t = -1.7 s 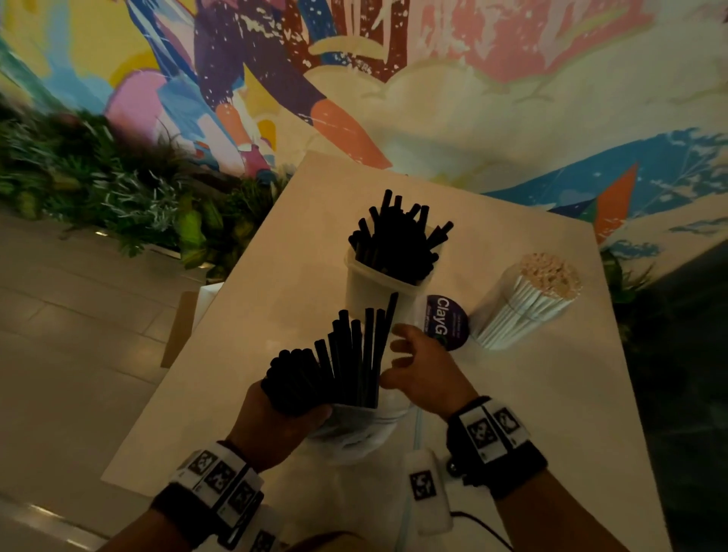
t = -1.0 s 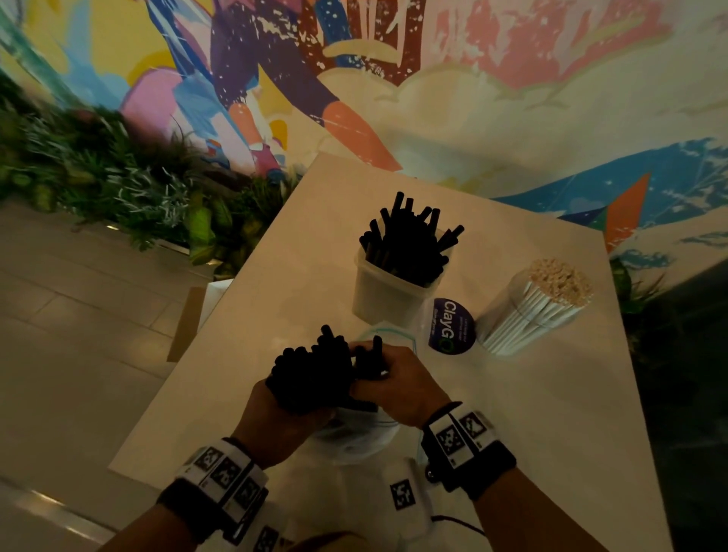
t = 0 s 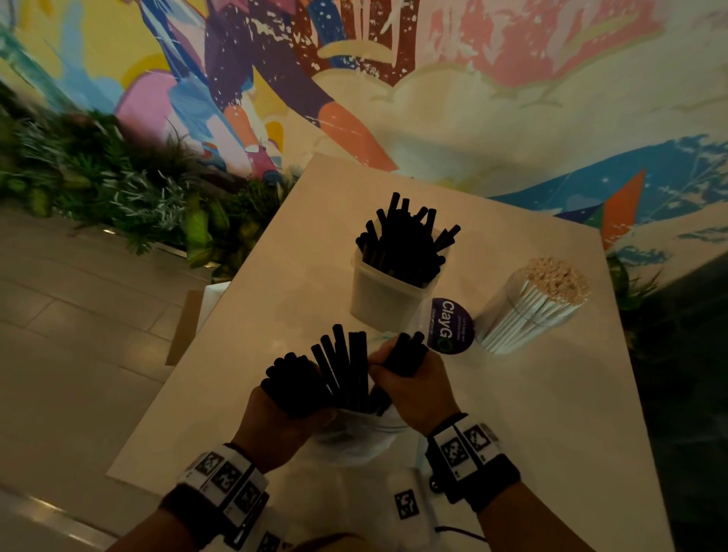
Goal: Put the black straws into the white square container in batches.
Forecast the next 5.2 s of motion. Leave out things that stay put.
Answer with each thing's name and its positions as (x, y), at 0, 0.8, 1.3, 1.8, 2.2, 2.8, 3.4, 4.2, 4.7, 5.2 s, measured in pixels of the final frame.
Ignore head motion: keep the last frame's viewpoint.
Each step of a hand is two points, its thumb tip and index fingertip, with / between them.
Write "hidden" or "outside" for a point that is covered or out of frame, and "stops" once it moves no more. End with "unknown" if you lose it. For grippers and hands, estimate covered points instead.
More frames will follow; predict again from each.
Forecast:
bunch of black straws: (397, 366) (428, 339) (506, 168) (483, 192) (506, 183) (438, 222) hidden hidden hidden hidden
right hand: (370, 367)/(371, 362) (391, 335)/(412, 340) (458, 162)/(481, 154) (450, 180)/(475, 173) (468, 170)/(492, 166) (415, 207)/(450, 189) (404, 203)/(425, 176) (384, 346)/(394, 350) (359, 383)/(350, 340) (346, 375)/(343, 366)

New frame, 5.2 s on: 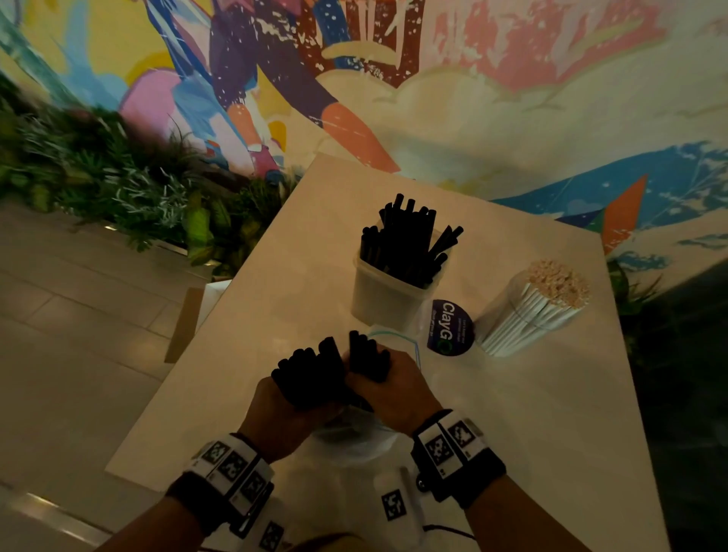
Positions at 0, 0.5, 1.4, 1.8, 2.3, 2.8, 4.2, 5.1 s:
clear zip plastic bag: (355, 439) (362, 436) (364, 427) (363, 427) (363, 428) (363, 426) (361, 428) (351, 441)
bunch of black straws: (366, 364) (396, 362) (547, 211) (482, 200) (449, 229) hidden hidden hidden
bunch of black straws: hidden hidden hidden hidden hidden hidden (375, 362) (361, 367)
left hand: (341, 410)/(336, 378) (333, 403)/(325, 389) (323, 407)/(320, 390) (322, 407)/(319, 392) (323, 411)/(320, 388) (324, 407)/(322, 388) (323, 407)/(318, 389) (337, 404)/(341, 380)
right hand: (346, 374)/(343, 366) (375, 361)/(374, 359) (497, 205)/(529, 185) (455, 191)/(467, 179) (426, 217)/(428, 216) (435, 180)/(452, 154) (400, 369)/(421, 331) (336, 368)/(339, 368)

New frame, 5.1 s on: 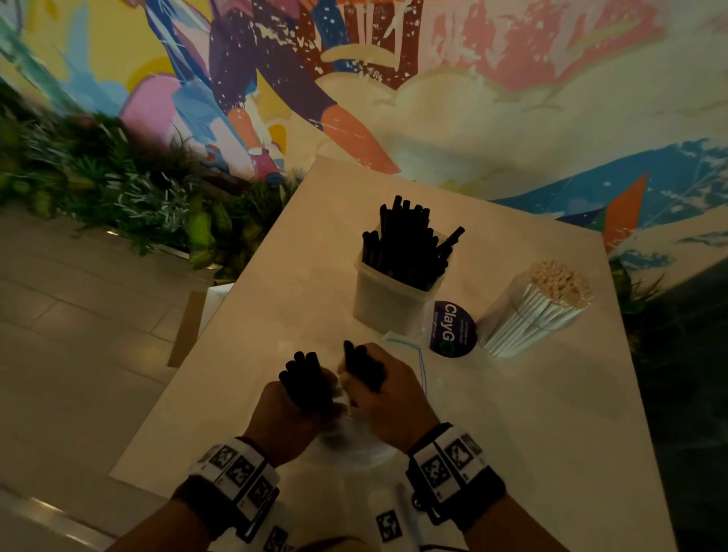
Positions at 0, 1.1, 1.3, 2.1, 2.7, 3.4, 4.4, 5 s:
clear zip plastic bag: (355, 444) (365, 434) (371, 421) (369, 419) (368, 417) (370, 416) (369, 418) (364, 454)
bunch of black straws: (364, 370) (419, 352) (490, 268) (491, 190) (467, 209) (411, 223) hidden hidden
bunch of black straws: (309, 387) (300, 389) (302, 387) (296, 390) (295, 388) (298, 384) (297, 387) (320, 388)
left hand: (341, 407)/(344, 383) (336, 407)/(328, 380) (337, 408)/(330, 382) (332, 410)/(323, 385) (330, 407)/(322, 383) (335, 406)/(324, 380) (332, 407)/(323, 380) (334, 425)/(346, 401)
right hand: (339, 372)/(342, 371) (391, 349)/(397, 348) (441, 268)/(458, 263) (446, 179)/(464, 173) (424, 206)/(436, 199) (413, 204)/(416, 189) (385, 243)/(407, 213) (300, 425)/(320, 326)

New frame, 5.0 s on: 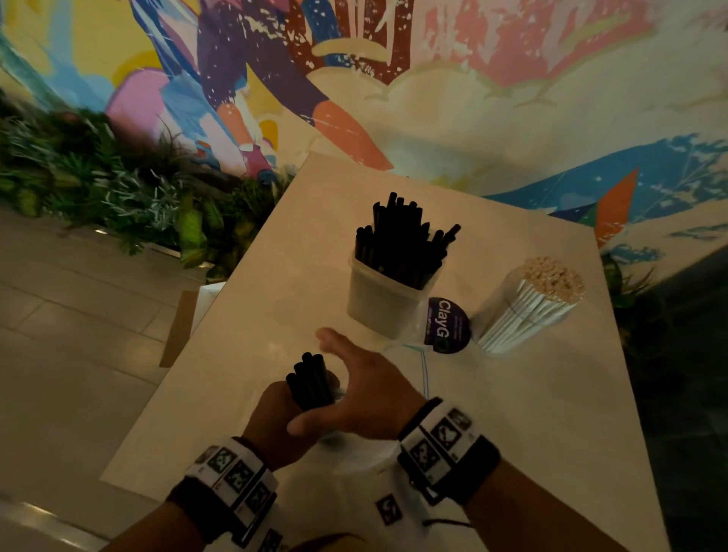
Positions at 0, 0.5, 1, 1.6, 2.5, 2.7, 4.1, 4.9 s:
clear zip plastic bag: (358, 453) (344, 457) (348, 422) (360, 419) (385, 403) (391, 400) (365, 411) (342, 415)
bunch of black straws: (313, 387) (338, 384) (396, 375) (452, 338) (493, 388) (525, 394) (497, 444) (455, 450)
left hand: (328, 424)/(339, 400) (343, 444)/(340, 404) (338, 427)/(329, 387) (339, 413)/(322, 367) (332, 443)/(346, 356) (315, 402)/(316, 383) (283, 414)/(299, 383) (286, 357)/(285, 375)
right hand: (292, 426)/(313, 325) (304, 391)/(308, 369) (366, 366)/(376, 367) (424, 317)/(438, 322) (446, 364)/(468, 391) (481, 369)/(497, 386) (468, 396)/(496, 415) (412, 448)/(425, 450)

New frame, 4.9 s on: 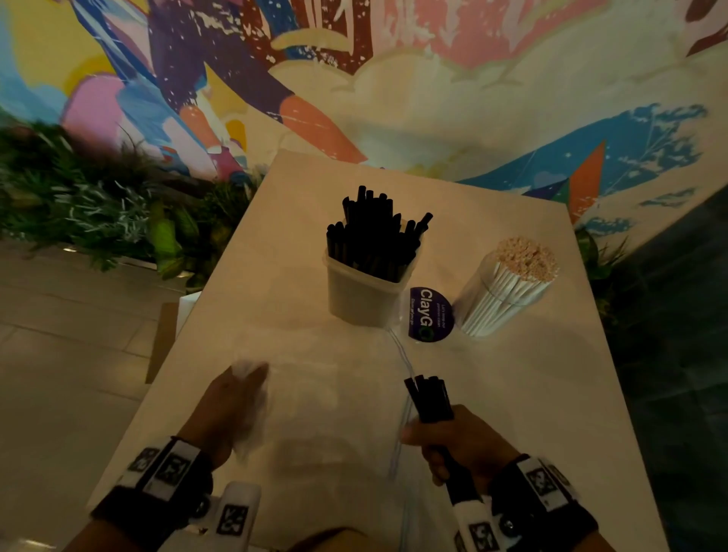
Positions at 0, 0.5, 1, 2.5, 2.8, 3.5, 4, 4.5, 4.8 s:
clear zip plastic bag: (330, 415) (338, 432) (328, 444) (306, 440) stops
bunch of black straws: (444, 438) (480, 423) (453, 431) (454, 151) (432, 150) (436, 148) (449, 154) (471, 149) (406, 192)
left hand: (267, 363)/(268, 382) (251, 374)/(271, 410) (263, 378)/(253, 398) (389, 276)/(326, 205) (391, 274)/(328, 205) (382, 270)/(329, 210) (383, 270)/(331, 213) (382, 273)/(339, 229) (385, 272)/(338, 229)
right hand: (402, 441)/(415, 441) (442, 397)/(440, 423) (417, 421)/(431, 433) (412, 131)/(427, 142) (383, 137)/(397, 153) (393, 130)/(411, 134) (412, 132)/(427, 136) (435, 121)/(448, 130) (373, 187)/(383, 190)

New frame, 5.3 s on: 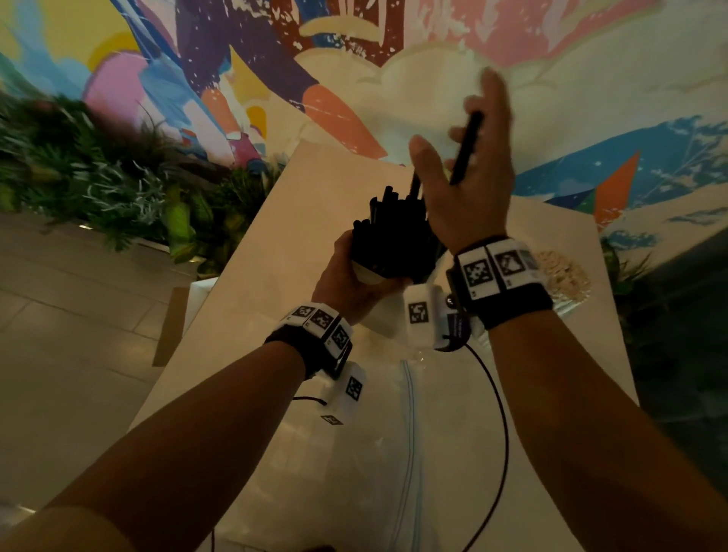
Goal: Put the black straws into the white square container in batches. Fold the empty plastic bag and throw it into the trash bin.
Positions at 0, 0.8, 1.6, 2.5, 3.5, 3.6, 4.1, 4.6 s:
clear zip plastic bag: (322, 455) (322, 455) (322, 455) (322, 455) (450, 483) (457, 484) (461, 476) (439, 459)
left hand: (408, 277)/(362, 229) (408, 277)/(359, 229) (396, 288)/(356, 191) (328, 288)/(287, 239) (367, 370)/(369, 382) (363, 374)/(370, 384) (396, 395)/(384, 419) (376, 400)/(355, 412)
right hand: (420, 140)/(476, 90) (381, 199)/(395, 196) (387, 260)/(453, 199) (460, 293)/(482, 268) (517, 412)/(513, 437) (524, 412)/(522, 443) (552, 416)/(541, 445) (538, 440)/(528, 449)

